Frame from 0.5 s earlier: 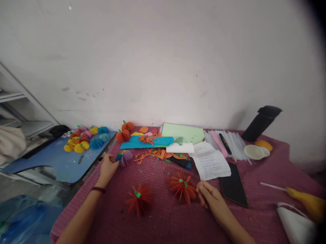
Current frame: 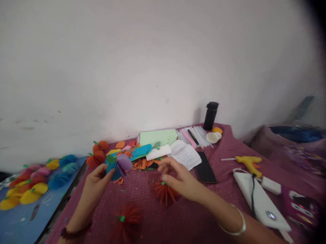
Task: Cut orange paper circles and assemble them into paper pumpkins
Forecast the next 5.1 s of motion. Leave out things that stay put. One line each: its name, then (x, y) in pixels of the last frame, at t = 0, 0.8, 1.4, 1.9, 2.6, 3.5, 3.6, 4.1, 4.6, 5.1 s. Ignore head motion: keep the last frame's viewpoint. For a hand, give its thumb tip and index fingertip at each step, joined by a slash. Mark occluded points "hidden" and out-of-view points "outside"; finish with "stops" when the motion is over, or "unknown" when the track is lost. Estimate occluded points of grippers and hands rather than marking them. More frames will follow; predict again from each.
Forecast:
purple, blue and yellow paper pumpkin: (119, 167) (135, 172) (137, 174) (138, 172) (140, 180) (140, 181) (139, 181) (139, 178) (142, 173) (127, 180)
left hand: (114, 171)/(111, 176) (131, 178)/(130, 181) (134, 175)/(130, 182) (135, 175)/(129, 183) (135, 178)/(130, 187) (134, 181)/(129, 187) (134, 181)/(130, 188) (135, 181)/(129, 189) (138, 182)/(141, 184) (120, 186)/(120, 189)
right hand: (163, 177)/(159, 167) (144, 184)/(139, 172) (151, 178)/(144, 175) (144, 187)/(143, 173) (147, 194)/(142, 173) (154, 174)/(147, 168) (155, 172)/(148, 174) (149, 178)/(146, 176) (146, 180)/(148, 176) (138, 189)/(136, 182)

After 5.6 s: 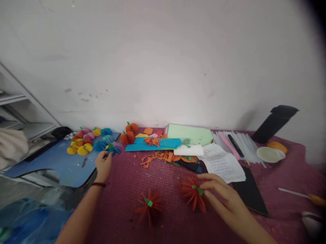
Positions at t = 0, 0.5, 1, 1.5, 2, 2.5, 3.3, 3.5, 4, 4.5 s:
orange paper pumpkin with green stem: (149, 207) (149, 207) (149, 207) (149, 207) (149, 207) (149, 207) (149, 209) (136, 185) (122, 169) (113, 158)
blue paper strips: (153, 144) (153, 144) (157, 143) (153, 136) (162, 131) (163, 133) stops
left hand: (112, 152)/(110, 156) (118, 152)/(115, 153) (155, 151)/(158, 145) (163, 134)/(166, 131) (174, 131)/(176, 126) (150, 142)/(150, 139) (143, 215)/(143, 212) (130, 192)/(130, 193) unknown
right hand: (206, 191)/(200, 190) (221, 190)/(216, 191) (218, 190)/(213, 193) (221, 191)/(217, 194) (219, 192)/(215, 195) (219, 192)/(214, 193) (219, 193)/(215, 195) (218, 193)/(214, 195) (217, 191)/(214, 195) (218, 190)/(215, 195)

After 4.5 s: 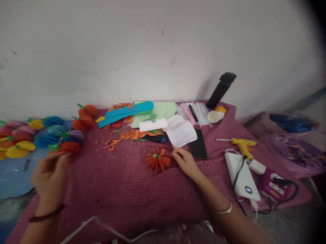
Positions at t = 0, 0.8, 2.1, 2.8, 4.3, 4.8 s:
purple, blue and yellow paper pumpkin: (73, 138) (73, 138) (73, 138) (73, 138) outside (27, 157)
orange paper pumpkin with green stem: (158, 160) (150, 163) (91, 134) stops
right hand: (174, 153)/(172, 157) (173, 155)/(172, 159) (168, 157)/(167, 154) (148, 166)/(148, 159) unknown

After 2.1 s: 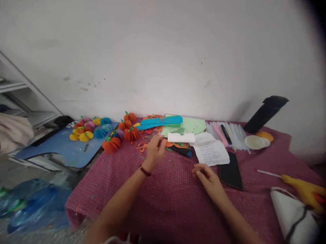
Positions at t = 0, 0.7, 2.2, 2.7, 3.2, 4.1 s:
purple, blue and yellow paper pumpkin: (117, 134) (117, 134) (84, 127) (91, 141) stops
left hand: (164, 140)/(166, 137) (175, 132)/(177, 128) (79, 130)/(79, 131) (88, 146)/(87, 148) unknown
right hand: (196, 171)/(195, 168) (177, 171)/(177, 165) unknown

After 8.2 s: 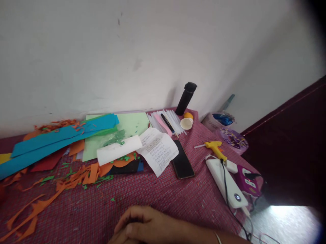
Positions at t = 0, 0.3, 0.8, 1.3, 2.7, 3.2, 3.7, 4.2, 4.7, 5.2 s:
folded white paper towel: (119, 150) (119, 150) (119, 150) (119, 150) (112, 146) (119, 222) (119, 216) stops
bunch of green paper scraps: (115, 138) (115, 138) (115, 138) (115, 138) (115, 138) (115, 138) (115, 138) (115, 138) (114, 138) (108, 143)
right hand: (125, 234)/(112, 234) (123, 236)/(112, 236) (132, 217)/(127, 214) (133, 215)/(126, 215) (129, 148)/(122, 139) (129, 201)/(119, 185) (123, 162)/(119, 162) (106, 135)/(100, 132) (124, 140)/(115, 132) (119, 145)/(105, 142)

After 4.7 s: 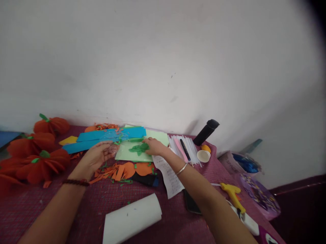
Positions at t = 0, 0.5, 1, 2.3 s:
bunch of green paper scraps: (140, 148) (134, 150) (132, 148) (127, 146)
left hand: (112, 146)/(113, 143) (119, 150)/(119, 146) (120, 152)/(120, 149) (114, 149)/(114, 147)
right hand: (147, 152)/(142, 142) (142, 154)/(133, 149) (145, 147)/(140, 145) (154, 156)/(142, 147)

